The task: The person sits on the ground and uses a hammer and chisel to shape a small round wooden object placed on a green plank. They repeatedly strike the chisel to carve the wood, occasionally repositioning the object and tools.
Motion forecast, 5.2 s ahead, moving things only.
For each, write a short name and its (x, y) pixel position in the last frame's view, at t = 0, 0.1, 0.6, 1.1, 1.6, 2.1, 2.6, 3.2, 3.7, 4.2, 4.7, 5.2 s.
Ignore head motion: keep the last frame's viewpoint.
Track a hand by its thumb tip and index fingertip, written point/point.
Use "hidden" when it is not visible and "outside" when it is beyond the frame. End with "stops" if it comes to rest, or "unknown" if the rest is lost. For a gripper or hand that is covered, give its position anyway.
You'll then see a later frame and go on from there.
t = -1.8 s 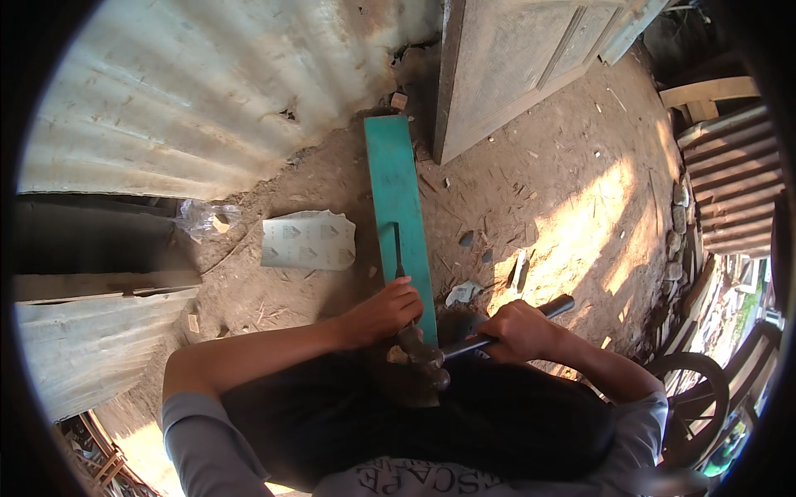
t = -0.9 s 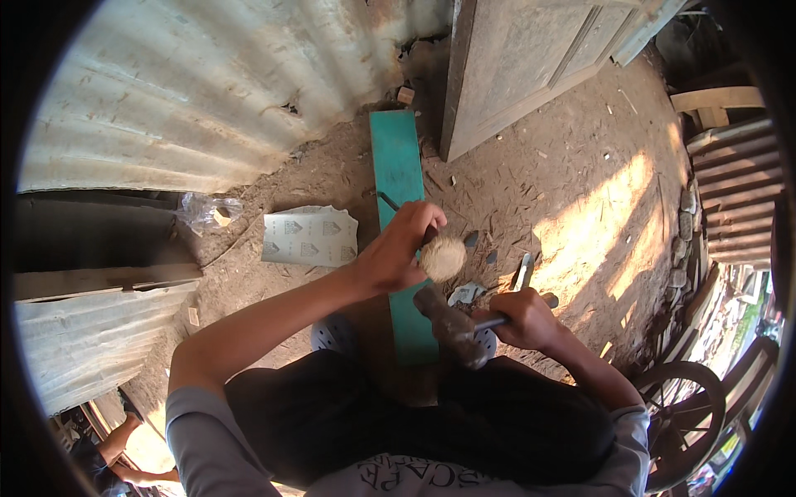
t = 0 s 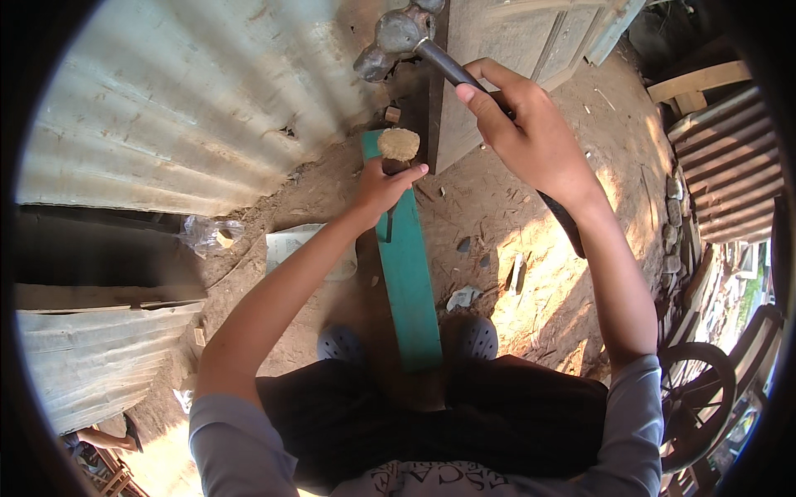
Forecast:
ball-peen hammer: (458, 77) (454, 100) (442, 98) (408, 75) (404, 109) (415, 111) (549, 228) (557, 253) (582, 182) (578, 155) (581, 194) (572, 183)
chisel with mushroomed wooden handle: (394, 180) (389, 183) (380, 175) (377, 173) (377, 186) (367, 177) (447, 210) (463, 252) (418, 210) (462, 248) (463, 229) (448, 213)
left hand: (426, 163)/(414, 170) (418, 162)/(407, 171) (405, 149)/(395, 159) (398, 148)/(387, 152) (399, 157)/(390, 163) (384, 144)/(377, 153) (474, 222)/(472, 196) (477, 264)/(470, 241) (444, 220)/(428, 204) (490, 259)/(488, 243) (495, 244)/(492, 228) (480, 230)/(476, 206)
right hand: (466, 95)/(467, 96) (455, 109)/(455, 106) (425, 95)/(426, 87) (403, 81)/(406, 78) (401, 109)/(406, 103) (414, 118)/(416, 110) (541, 240)/(537, 230) (550, 258)/(546, 259) (576, 186)/(570, 195) (569, 164)/(579, 175) (573, 192)/(577, 205) (561, 183)/(569, 193)

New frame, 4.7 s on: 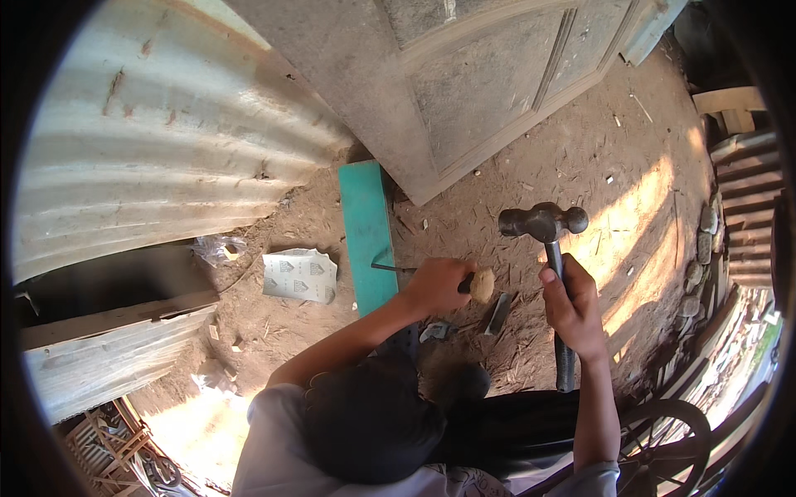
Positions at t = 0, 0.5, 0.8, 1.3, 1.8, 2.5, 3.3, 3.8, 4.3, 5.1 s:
ball-peen hammer: (556, 273) (545, 262) (525, 294) (524, 295) (523, 300) (541, 300) (541, 302) (516, 300) (510, 296) (521, 292)
chisel with mushroomed wooden handle: (435, 276) (417, 262) (420, 255) (428, 251) (429, 251) (429, 248) (428, 249) (419, 248) (404, 239) (420, 239)
left hand: (466, 294)/(466, 277) (448, 282)/(448, 257) (459, 276)/(460, 256) (470, 269)/(468, 250) (467, 262)/(469, 243) (468, 257)/(467, 239) (469, 256)/(466, 239) (466, 255)/(461, 238) (448, 244)/(447, 224) (465, 246)/(466, 224)
right hand: (545, 272)/(549, 285) (529, 263)/(540, 273) (515, 282)/(524, 298) (527, 284)/(514, 296) (520, 291)/(512, 309) (547, 285)/(534, 300) (542, 281)/(529, 298) (520, 286)/(514, 304) (511, 283)/(502, 302) (523, 274)/(513, 295)

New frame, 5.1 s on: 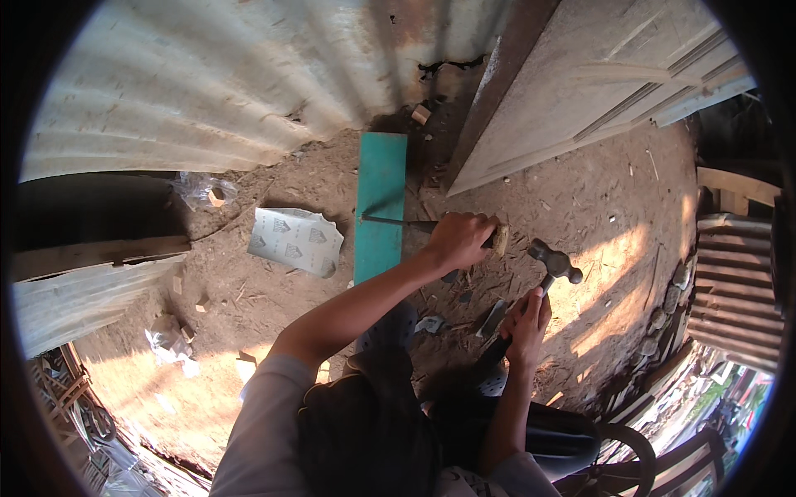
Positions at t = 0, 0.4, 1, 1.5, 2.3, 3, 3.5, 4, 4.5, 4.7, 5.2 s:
ball-peen hammer: (534, 302) (522, 295) (523, 290) (522, 285) (505, 284) (527, 287) (520, 289) (511, 293) (518, 295) (516, 296) (536, 292)
chisel with mushroomed wooden handle: (439, 229) (438, 225) (434, 227) (431, 226) (415, 220) (432, 233) (429, 226) stops
left hand: (484, 246)/(490, 225) (484, 242)/(478, 221) (477, 248)/(470, 226) (473, 244)/(469, 226) (462, 232)/(458, 216) (483, 252)/(483, 233) (484, 242)/(476, 226) (477, 234)/(474, 222) stops
right hand: (540, 286)/(525, 304) (536, 278)/(523, 295) (529, 271)/(520, 287) (531, 264)/(522, 282) (516, 265)/(508, 281) (539, 272)/(522, 285) (531, 274)/(518, 290) (526, 276)/(514, 292) (533, 276)/(520, 290) (526, 270)/(513, 287) (547, 266)/(531, 280)

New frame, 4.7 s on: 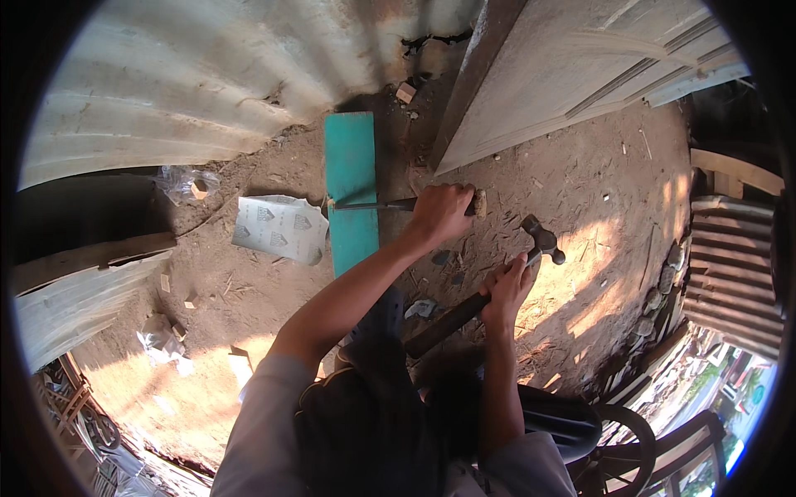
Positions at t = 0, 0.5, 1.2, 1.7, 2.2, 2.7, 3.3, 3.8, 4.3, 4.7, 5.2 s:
ball-peen hammer: (510, 276) (530, 270) (527, 265) (501, 264) (492, 261) (498, 268) (492, 263) (504, 262) (515, 232) (521, 209) (528, 274)
chisel with mushroomed wooden handle: (414, 204) (413, 208) (408, 202) (292, 202) (326, 194) (344, 194) (354, 200) (423, 237) (378, 250) (316, 237) (423, 255)
green wooden plank: (353, 210) (353, 210) (353, 210) (353, 210) (344, 214) (377, 217) (381, 211) stops
left hand: (469, 213)/(462, 199) (466, 215)/(460, 200) (450, 213)/(439, 197) (320, 192)/(308, 187) (338, 198)/(326, 198) (358, 194)/(345, 199) (380, 199)/(366, 191) (441, 247)/(436, 237) (395, 260)/(390, 246) (350, 236)/(340, 216) (433, 266)/(437, 261)
right hand: (519, 248)/(506, 266) (540, 244)/(525, 259) (536, 244)/(525, 262) (501, 244)/(498, 263) (489, 245)/(488, 264) (495, 252)/(493, 266) (486, 245)/(485, 260) (504, 246)/(500, 263) (509, 214)/(506, 230) (521, 183)/(516, 199) (529, 255)/(524, 273)

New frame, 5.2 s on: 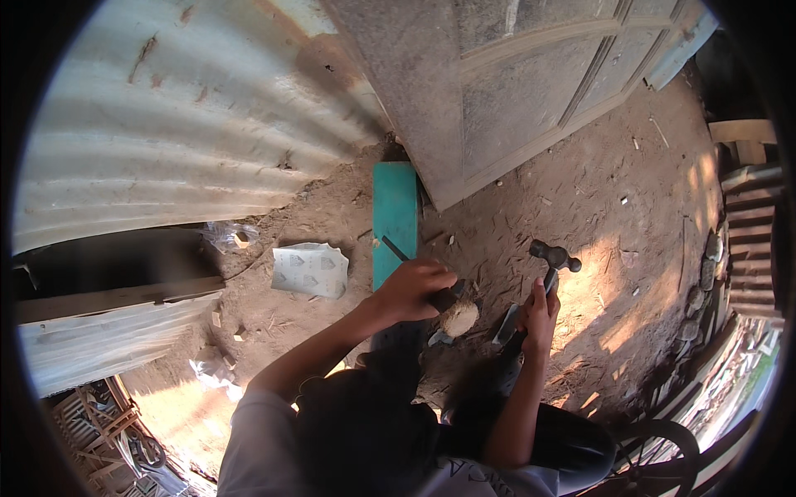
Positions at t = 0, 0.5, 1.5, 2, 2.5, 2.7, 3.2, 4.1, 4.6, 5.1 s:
ball-peen hammer: (541, 296) (579, 277) (558, 301) (569, 303) (551, 304) (535, 303) (551, 307) (530, 300) (525, 304) (548, 305)
chisel with mushroomed wooden handle: (428, 286) (443, 263) (447, 247) (451, 244) (451, 245) (449, 245) (454, 242) (445, 245) (442, 233) (437, 225)
left hand: (438, 295)/(440, 290) (465, 274)/(465, 260) (475, 255)/(471, 245) (480, 253)/(475, 244) (478, 251)/(473, 242) (475, 253)/(474, 240) (479, 253)/(475, 242) (473, 252)/(471, 240) (470, 231)/(463, 220) (475, 227)/(457, 211)
right hand: (540, 276)/(537, 295) (576, 262)/(567, 286) (566, 286)/(558, 277) (579, 288)/(570, 278) (557, 288)/(544, 292) (544, 287)/(533, 296) (562, 283)/(548, 294) (541, 287)/(535, 299) (536, 290)/(525, 302) (555, 288)/(546, 292)

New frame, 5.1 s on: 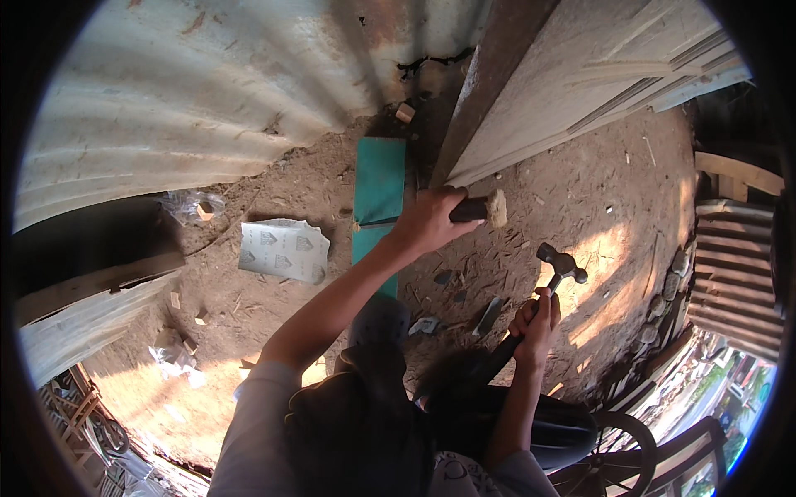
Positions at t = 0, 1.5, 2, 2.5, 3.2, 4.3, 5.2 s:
ball-peen hammer: (539, 306) (529, 300) (534, 299) (549, 310) (535, 301) (526, 295) (532, 301)
chisel with mushroomed wooden handle: (437, 215) (435, 236) (435, 233) (432, 237) (429, 234) (287, 265) (425, 265)
left hand: (478, 222)/(459, 203) (467, 249)/(461, 237) (467, 249)/(462, 235) (464, 250)/(459, 235) (460, 247)/(457, 233) (331, 250)/(315, 247) (438, 276)/(445, 257)
right hand: (547, 290)/(537, 292) (539, 286)/(528, 294) (538, 280)/(526, 291) (556, 284)/(542, 292) (530, 282)/(521, 291) (531, 278)/(520, 291) (538, 281)/(528, 295)

